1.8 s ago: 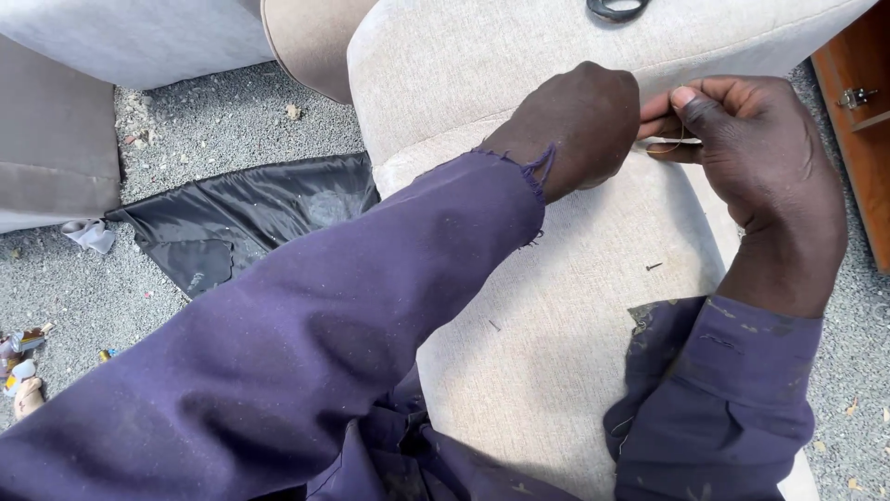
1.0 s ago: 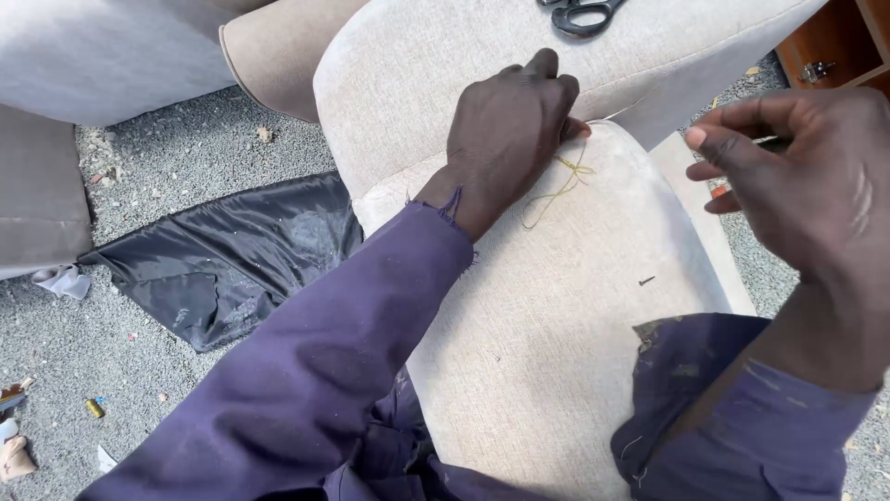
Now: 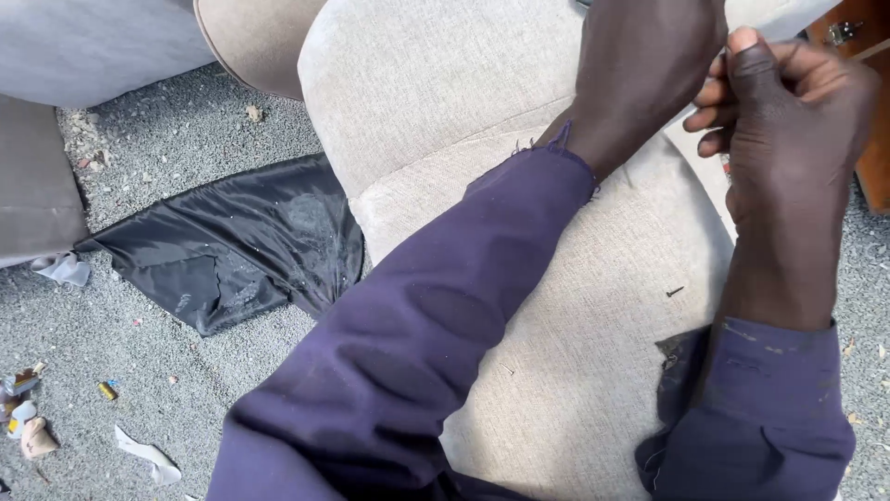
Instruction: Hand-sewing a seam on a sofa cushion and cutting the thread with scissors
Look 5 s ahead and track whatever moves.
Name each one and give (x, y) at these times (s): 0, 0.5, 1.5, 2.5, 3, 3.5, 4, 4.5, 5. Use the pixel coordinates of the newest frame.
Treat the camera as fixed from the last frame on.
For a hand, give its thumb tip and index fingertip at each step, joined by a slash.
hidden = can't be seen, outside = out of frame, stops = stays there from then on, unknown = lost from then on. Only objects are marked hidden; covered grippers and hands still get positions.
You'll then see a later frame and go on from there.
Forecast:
curved upholstery needle: (621, 74) (548, 82) (597, 104) (596, 103) (579, 107) (613, 105) (644, 103) (648, 93) (617, 56)
yellow thread: (622, 164) (663, 142) (685, 131) (680, 146) (673, 193) (627, 212) (635, 202) (642, 183) (607, 74)
left hand: (705, 14)/(688, 47) (554, 107)/(579, 90) (571, 148)/(579, 159) (577, 147)/(578, 141) (561, 130)/(560, 126) (593, 125)/(580, 115) (605, 101)/(595, 110) (647, 58)/(664, 66) outside
right hand: (740, 27)/(712, 70) (713, 54)/(678, 63) (730, 63)/(697, 64) (735, 62)/(698, 60) (697, 114)/(669, 114) (638, 176)/(633, 172) (646, 117)/(656, 109) (673, 86)/(677, 114) (670, 37)/(600, 114)

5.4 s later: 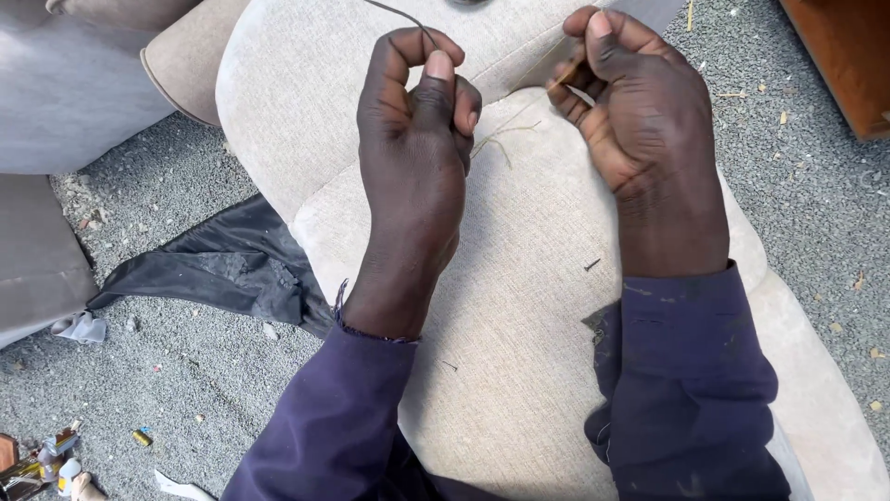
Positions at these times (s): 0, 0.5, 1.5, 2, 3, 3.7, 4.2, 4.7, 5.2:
curved upholstery needle: (414, 21) (475, 78) (482, 110) (514, 88) (541, 87) (468, 64) (387, 38) (436, 25) (369, 11)
yellow thread: (506, 132) (542, 106) (537, 146) (572, 138) (533, 160) (536, 148) (539, 138) (546, 109) (486, 101)
left hand: (446, 53)/(456, 61) (461, 104)/(462, 99) (472, 135)/(474, 137) (501, 123)/(520, 132) (504, 84)/(505, 85) outside/(565, 11) (424, 50)/(452, 69) (466, 34)/(499, 37) outside
right hand: (591, 15)/(570, 28) outside/(596, 18) (591, 34)/(561, 56) (577, 69)/(558, 83) (557, 84)/(571, 84) outside/(638, 14) (625, 48)/(599, 8) outside (479, 121)/(484, 113)

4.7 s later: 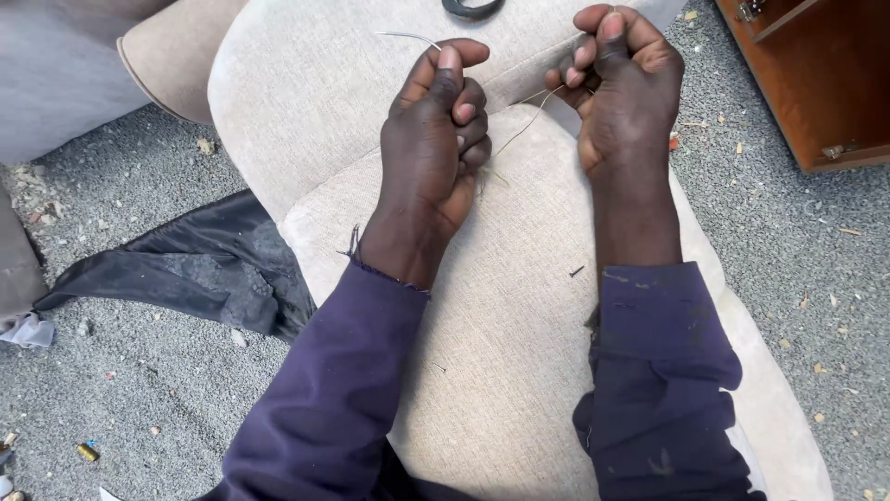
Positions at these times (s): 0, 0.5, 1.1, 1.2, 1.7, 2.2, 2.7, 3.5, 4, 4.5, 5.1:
curved upholstery needle: (426, 40) (361, 22) outside outside outside outside outside outside outside (116, 103) (142, 100)
yellow thread: (526, 125) (469, 114) (463, 95) (458, 101) (457, 114) (458, 72) (463, 52) (366, 96) (303, 134) (302, 169) (308, 175)
left hand: (453, 50)/(484, 56) (387, 13)/(416, 5) outside outside (329, 2)/outside outside outside outside outside (140, 102)/(162, 84) (176, 104)/(200, 79)
right hand: (607, 7)/(579, 23) (463, 131)/(467, 124) (553, 85)/(532, 153) (490, 105)/(470, 162) (437, 136)/(447, 81) (475, 77)/(480, 79) (516, 69)/(526, 75) (458, 173)/(444, 171) (401, 143)/(397, 150) (324, 176)/(330, 140) (311, 174)/(327, 161)

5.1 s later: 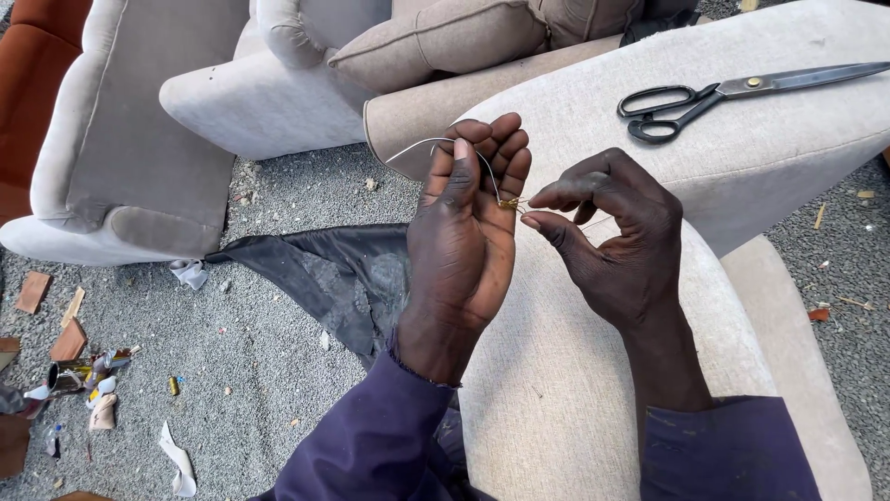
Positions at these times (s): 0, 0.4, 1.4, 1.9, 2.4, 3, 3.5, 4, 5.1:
curved upholstery needle: (448, 139) (459, 141) (505, 165) (505, 136) (576, 141) (600, 140) (523, 123) (515, 135) (632, 209)
yellow thread: (517, 207) (529, 201) (540, 219) (611, 206) (589, 215) (568, 211) (541, 206) (517, 227) (659, 265)
left hand: (463, 145)/(482, 136) (474, 148)/(491, 133) (490, 153)/(506, 144) (502, 136)/(518, 126) (575, 131)/(594, 135) (604, 135)/(616, 149) (538, 133)/(549, 139) (530, 151)/(547, 148) (613, 226)/(617, 225)
right hand: (521, 207)/(534, 202) (506, 218)/(529, 194) (540, 206)/(537, 203) (669, 253)/(675, 256) (582, 283)/(584, 291) (457, 259)/(451, 278) unknown

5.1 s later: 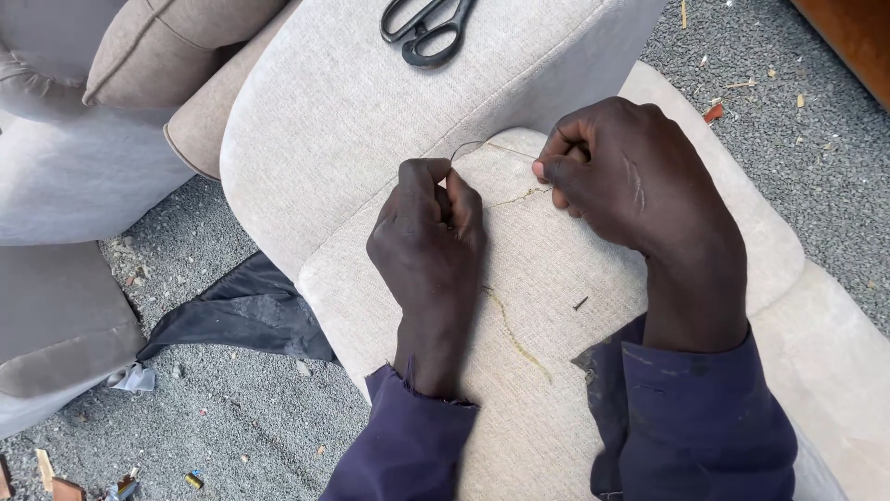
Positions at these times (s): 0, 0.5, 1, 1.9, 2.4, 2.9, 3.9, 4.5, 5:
curved upholstery needle: (455, 152) (462, 150) (487, 138) (522, 107) (545, 119) (545, 113) hidden hidden (431, 102)
yellow thread: (515, 199) (517, 194) (521, 170) (483, 235) (488, 236) (491, 239) (515, 124) (451, 131) (498, 133)
left hand: (447, 180)/(447, 180) (456, 182)/(451, 178) (465, 148)/(474, 155) (501, 95)/(499, 103) (503, 93)/(521, 105) (512, 92)/(504, 111) (509, 20)/(499, 30) (347, 17)/outside (416, 147)/(432, 82)
right hand: (538, 169)/(539, 191) (542, 166)/(536, 192) (531, 164)/(518, 176) (533, 92)/(533, 105) (571, 122)/(563, 129) (617, 97)/(603, 98) (526, 124)/(540, 148) (494, 154)/(508, 165) (519, 127)/(526, 149)

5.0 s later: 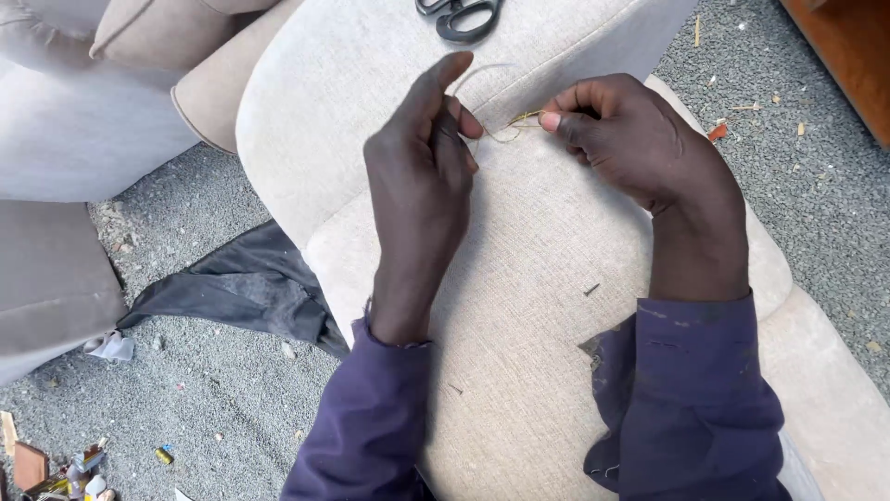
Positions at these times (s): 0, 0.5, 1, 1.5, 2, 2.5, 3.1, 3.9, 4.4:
curved upholstery needle: (466, 78) (499, 126) (537, 51) (486, 12) (443, 226) (460, 253) (475, 275) (440, 283) (440, 283)
yellow thread: (523, 120) (531, 115) (570, 73) (546, 100) (517, 132) (598, 84) (563, 74) (555, 120) (491, 149)
left hand: (443, 123)/(468, 59) (491, 144)/(485, 143) (540, 77)/(566, 75) (506, 33)/(521, 8) (494, 222)/(535, 221) (676, 393)/(705, 383) (462, 289)/(465, 252) (447, 275)/(421, 230) (490, 153)/(528, 142)
right hand: (541, 118)/(545, 140) (548, 114)/(552, 133) (587, 80)/(593, 81) (575, 80)/(575, 80) (550, 78)/(542, 91) (655, 53)/(646, 44) (608, 25)/(594, 48) outside/(602, 6) (565, 24)/(496, 37)

